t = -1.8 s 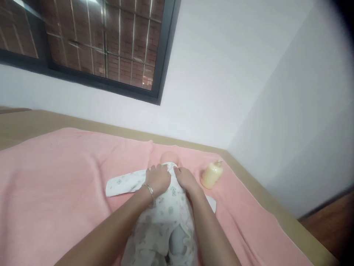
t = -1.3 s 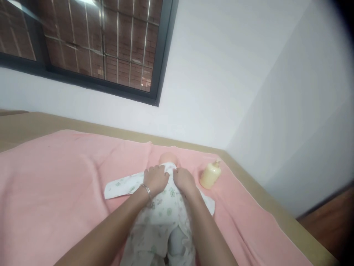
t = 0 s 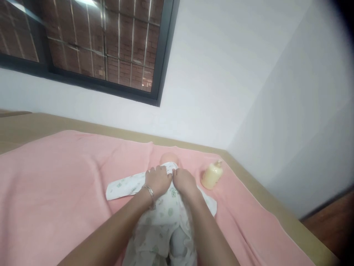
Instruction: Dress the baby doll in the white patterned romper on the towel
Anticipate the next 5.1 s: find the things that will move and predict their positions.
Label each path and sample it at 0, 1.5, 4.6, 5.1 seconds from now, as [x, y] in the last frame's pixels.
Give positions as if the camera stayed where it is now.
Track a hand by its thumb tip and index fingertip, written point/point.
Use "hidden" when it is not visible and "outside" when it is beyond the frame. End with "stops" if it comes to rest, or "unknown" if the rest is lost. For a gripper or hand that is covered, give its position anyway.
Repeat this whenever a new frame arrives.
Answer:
right hand: [174, 170]/[175, 177] [175, 167]/[175, 171] [170, 173]/[167, 164] [170, 172]/[167, 164]

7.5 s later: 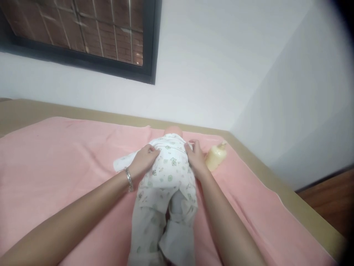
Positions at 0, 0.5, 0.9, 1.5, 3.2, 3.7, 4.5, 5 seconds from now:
baby doll in white patterned romper: [168, 171] [168, 172] [167, 169] [173, 161] [173, 161] [173, 161] [166, 159] [161, 161]
left hand: [159, 151]/[156, 155] [164, 155]/[160, 150] [165, 156]/[160, 146] [199, 141]/[203, 149] unknown
right hand: [188, 145]/[189, 142] [187, 149]/[191, 150] [180, 149]/[182, 149] [236, 134]/[227, 130] [170, 144]/[173, 127] [182, 145]/[169, 129] [185, 140]/[181, 136] [160, 145]/[154, 143]

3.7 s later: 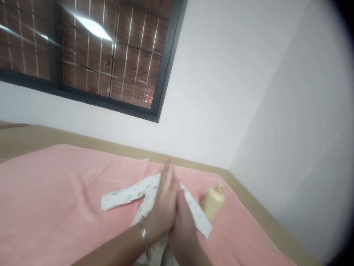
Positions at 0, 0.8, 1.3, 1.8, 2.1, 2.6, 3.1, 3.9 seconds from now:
baby doll in white patterned romper: [152, 207] [163, 203] [158, 205] [162, 210] stops
left hand: [169, 170]/[169, 159] [168, 217]/[178, 208] [167, 223]/[175, 217] [168, 223]/[179, 216] [169, 224]/[179, 218] [170, 227]/[179, 218] [170, 228]/[179, 219] [170, 228]/[177, 224]
right hand: [180, 191]/[169, 172] [184, 181]/[181, 176] [158, 183]/[153, 180] [155, 193]/[149, 189] [159, 197]/[162, 184] [157, 194]/[160, 184] [156, 197]/[161, 185] [161, 187]/[162, 178]

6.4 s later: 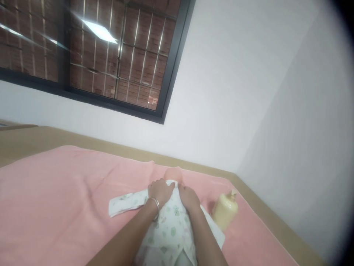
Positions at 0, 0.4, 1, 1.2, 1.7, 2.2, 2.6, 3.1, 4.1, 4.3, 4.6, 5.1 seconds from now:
baby doll in white patterned romper: [170, 224] [168, 225] [169, 226] [169, 226] [169, 229] [169, 231] [169, 230] [169, 230] [168, 233] stops
left hand: [174, 182]/[165, 185] [174, 182]/[166, 186] [175, 185]/[168, 188] [174, 184]/[168, 190] [175, 186]/[169, 193] [174, 191]/[170, 195] [177, 188]/[169, 190] [176, 184]/[168, 189] [177, 185]/[168, 185] stops
right hand: [180, 182]/[180, 192] [181, 186]/[180, 191] [179, 184]/[181, 193] [178, 184]/[179, 194] [179, 186]/[180, 195] [183, 187]/[182, 195] [182, 188]/[180, 195] [180, 190]/[180, 198] [180, 186]/[181, 193] stops

